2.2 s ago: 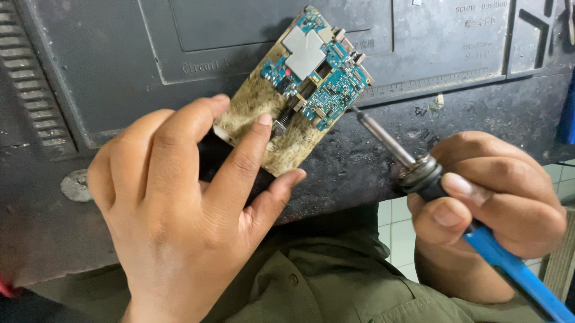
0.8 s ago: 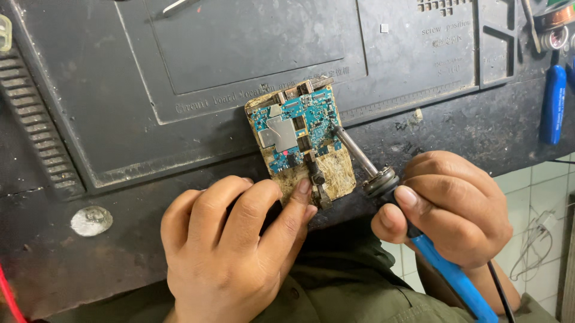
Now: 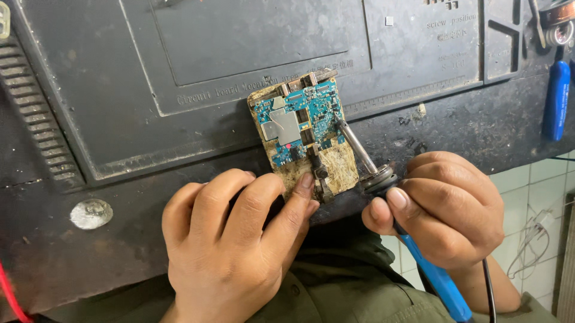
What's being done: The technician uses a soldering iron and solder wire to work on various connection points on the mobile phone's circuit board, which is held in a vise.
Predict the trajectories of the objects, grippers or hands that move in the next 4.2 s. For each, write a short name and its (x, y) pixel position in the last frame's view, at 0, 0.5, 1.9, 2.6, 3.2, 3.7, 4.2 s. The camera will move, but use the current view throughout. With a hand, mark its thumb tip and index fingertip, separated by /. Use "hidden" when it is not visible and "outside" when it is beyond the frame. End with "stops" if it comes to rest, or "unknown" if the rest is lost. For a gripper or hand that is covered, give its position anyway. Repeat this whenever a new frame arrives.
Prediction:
blue-handled soldering iron: (395, 211) (405, 212) (408, 206) (407, 210) (407, 212) (403, 212) (461, 142)
left hand: (310, 193)/(310, 180) (309, 194)/(307, 182) (309, 192)/(306, 182) (310, 196)/(308, 180) (307, 189)/(300, 194) (307, 193)/(307, 180) (320, 181)/(293, 179)
right hand: (369, 204)/(397, 203) (384, 202)/(411, 201) (382, 197)/(407, 189) (388, 205)/(411, 196) (389, 200)/(415, 202) (380, 198)/(406, 198) (451, 138)/(477, 116)

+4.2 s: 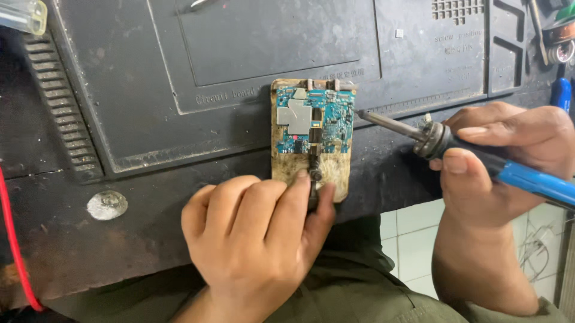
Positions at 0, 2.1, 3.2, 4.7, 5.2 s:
circuit board clamped in a small vise: (312, 142) (304, 177) (272, 153) (268, 151) (267, 152)
blue-handled soldering iron: (467, 154) (407, 116) (420, 218) (412, 216) (413, 219)
left hand: (332, 186)/(305, 183) (271, 204)/(263, 202) (273, 196)/(240, 176) (268, 191)/(243, 173) (268, 188)/(242, 174)
right hand: (458, 150)/(483, 130) (399, 113)/(400, 100) (404, 215)/(424, 198) (398, 211)/(416, 199) (403, 219)/(417, 202)

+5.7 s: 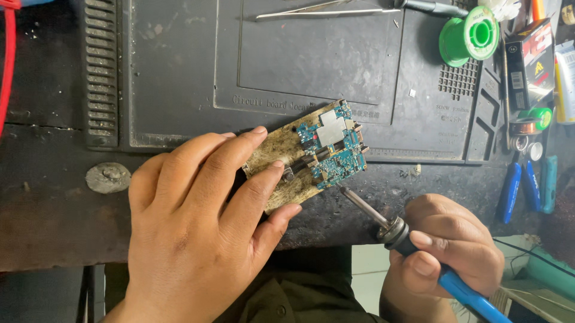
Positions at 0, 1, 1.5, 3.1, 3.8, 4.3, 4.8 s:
circuit board clamped in a small vise: (304, 157) (307, 158) (308, 158) (308, 159) (312, 169) (303, 208) (332, 186)
blue-handled soldering iron: (415, 253) (417, 254) (433, 244) (423, 248) outside hidden hidden
left hand: (295, 193)/(275, 171) (299, 193)/(277, 170) (298, 194)/(277, 170) (298, 194)/(278, 172) (302, 213)/(275, 179) (276, 242)/(256, 200) (290, 227)/(273, 207)
right hand: (424, 257)/(420, 235) (413, 253)/(432, 244) (421, 230)/(449, 251) (411, 237)/(433, 236) (430, 249)/(445, 232) unknown

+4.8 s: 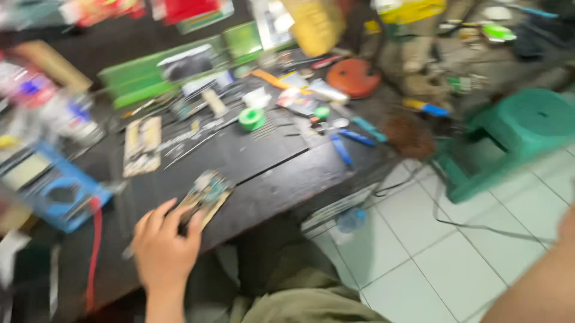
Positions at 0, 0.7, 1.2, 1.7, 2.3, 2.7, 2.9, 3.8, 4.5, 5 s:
circuit board clamped in a small vise: (205, 199) (205, 203) (220, 200) (219, 199) (206, 204) (196, 208) (202, 214) (212, 216) stops
blue-handled soldering iron: hidden outside outside (497, 16) hidden hidden hidden hidden hidden hidden
orange toothbrush: (268, 78) (268, 78) (268, 78) (268, 78) (282, 86) (266, 106) (264, 205) (235, 217) (246, 209) (238, 224)
left hand: (196, 218)/(188, 214) (199, 201)/(188, 200) (212, 209)/(205, 207) (211, 214)/(206, 208) (197, 220)/(196, 214) (196, 223)/(190, 223) (205, 230)/(199, 227) (221, 229)/(181, 210) (220, 230)/(192, 210) (221, 228)/(188, 209)
right hand: outside outside (557, 36)/(554, 45) unknown

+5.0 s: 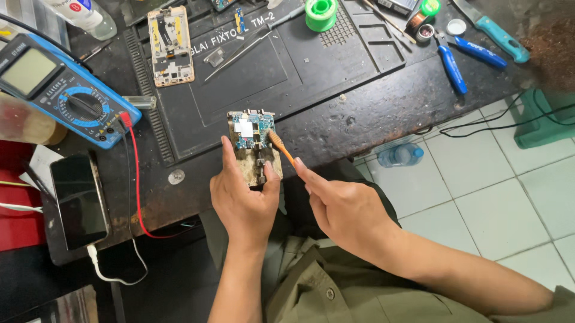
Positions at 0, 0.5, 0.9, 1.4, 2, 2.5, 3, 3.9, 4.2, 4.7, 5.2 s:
orange toothbrush: (291, 159) (292, 135) (305, 157) (300, 154) (288, 137) (301, 153) (295, 145) (278, 145) (280, 136) (287, 155) (285, 152)
right hand: (315, 183)/(291, 157) (317, 166)/(295, 135) (327, 185)/(304, 159) (326, 185)/(303, 157) (315, 169)/(291, 140) (329, 187)/(307, 151) (326, 182)/(304, 148) (308, 180)/(287, 146) (311, 177)/(291, 143) (316, 184)/(296, 153) (316, 181)/(295, 149)

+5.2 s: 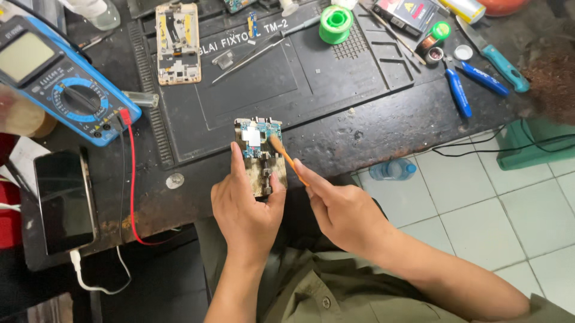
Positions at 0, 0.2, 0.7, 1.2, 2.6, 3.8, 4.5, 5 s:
circuit board clamped in a small vise: (260, 155) (255, 153) (214, 141) (213, 142) (219, 140) (218, 139) (224, 144) (229, 144)
orange toothbrush: (291, 162) (335, 145) (333, 104) (318, 105) (345, 123) (392, 104) (286, 160) (269, 160)
left hand: (271, 173)/(232, 146) (263, 174)/(220, 145) (217, 164)/(180, 129) (217, 161)/(172, 126) (225, 158)/(175, 128) (226, 156)/(176, 127) (227, 162)/(193, 132) (229, 162)/(198, 132)
right hand: (320, 194)/(301, 160) (356, 166)/(340, 147) (351, 105)/(349, 106) (334, 108)/(334, 106) (373, 156)/(354, 135) (409, 142)/(405, 111) (329, 175)/(300, 152) (300, 176)/(277, 156)

